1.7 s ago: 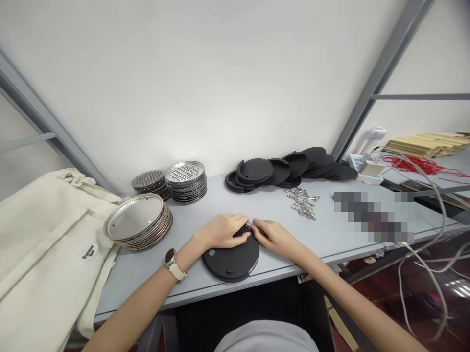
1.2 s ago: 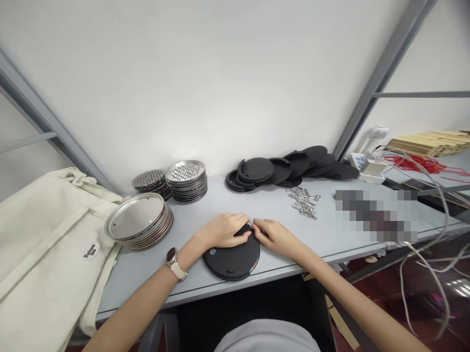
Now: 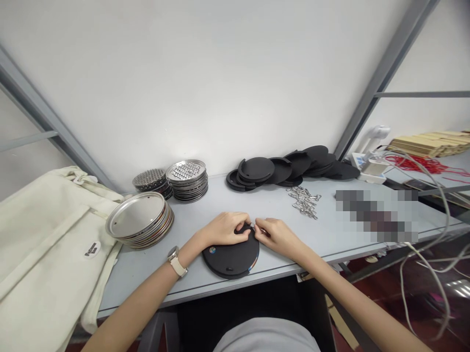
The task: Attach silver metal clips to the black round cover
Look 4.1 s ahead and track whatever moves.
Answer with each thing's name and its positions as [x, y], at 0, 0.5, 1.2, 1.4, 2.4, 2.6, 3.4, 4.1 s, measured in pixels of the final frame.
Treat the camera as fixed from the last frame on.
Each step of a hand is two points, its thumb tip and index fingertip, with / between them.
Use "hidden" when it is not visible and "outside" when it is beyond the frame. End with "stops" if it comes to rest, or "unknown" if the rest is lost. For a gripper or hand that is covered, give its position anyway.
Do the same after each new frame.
left hand: [247, 232]/[247, 229] [246, 231]/[253, 220] [249, 233]/[248, 226] stops
right hand: [256, 229]/[260, 236] [255, 226]/[252, 230] [255, 229]/[258, 237] [255, 229]/[258, 237] [255, 228]/[257, 236] [255, 229]/[258, 234] [255, 229]/[257, 233] [257, 225]/[257, 229]

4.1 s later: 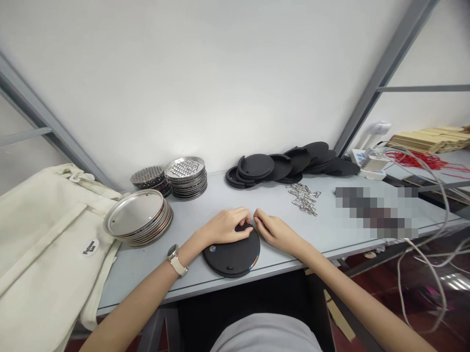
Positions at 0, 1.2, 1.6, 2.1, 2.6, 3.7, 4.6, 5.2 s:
left hand: [250, 229]/[248, 226] [251, 229]/[249, 223] [250, 229]/[250, 224] [250, 230]/[251, 224] stops

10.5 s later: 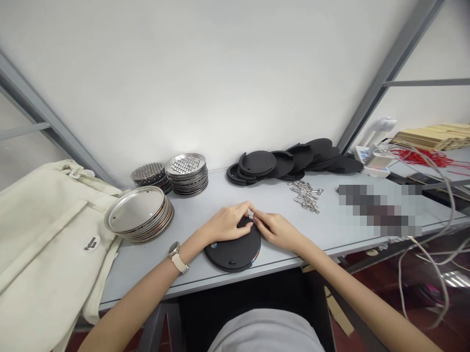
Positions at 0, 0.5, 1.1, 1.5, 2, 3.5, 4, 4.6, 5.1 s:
right hand: [257, 222]/[249, 219] [255, 218]/[245, 214] [256, 220]/[251, 222] [256, 221]/[253, 225] [256, 221]/[252, 224] [259, 218]/[261, 225] [254, 218]/[252, 222] [255, 220]/[251, 222] [257, 217]/[257, 223]

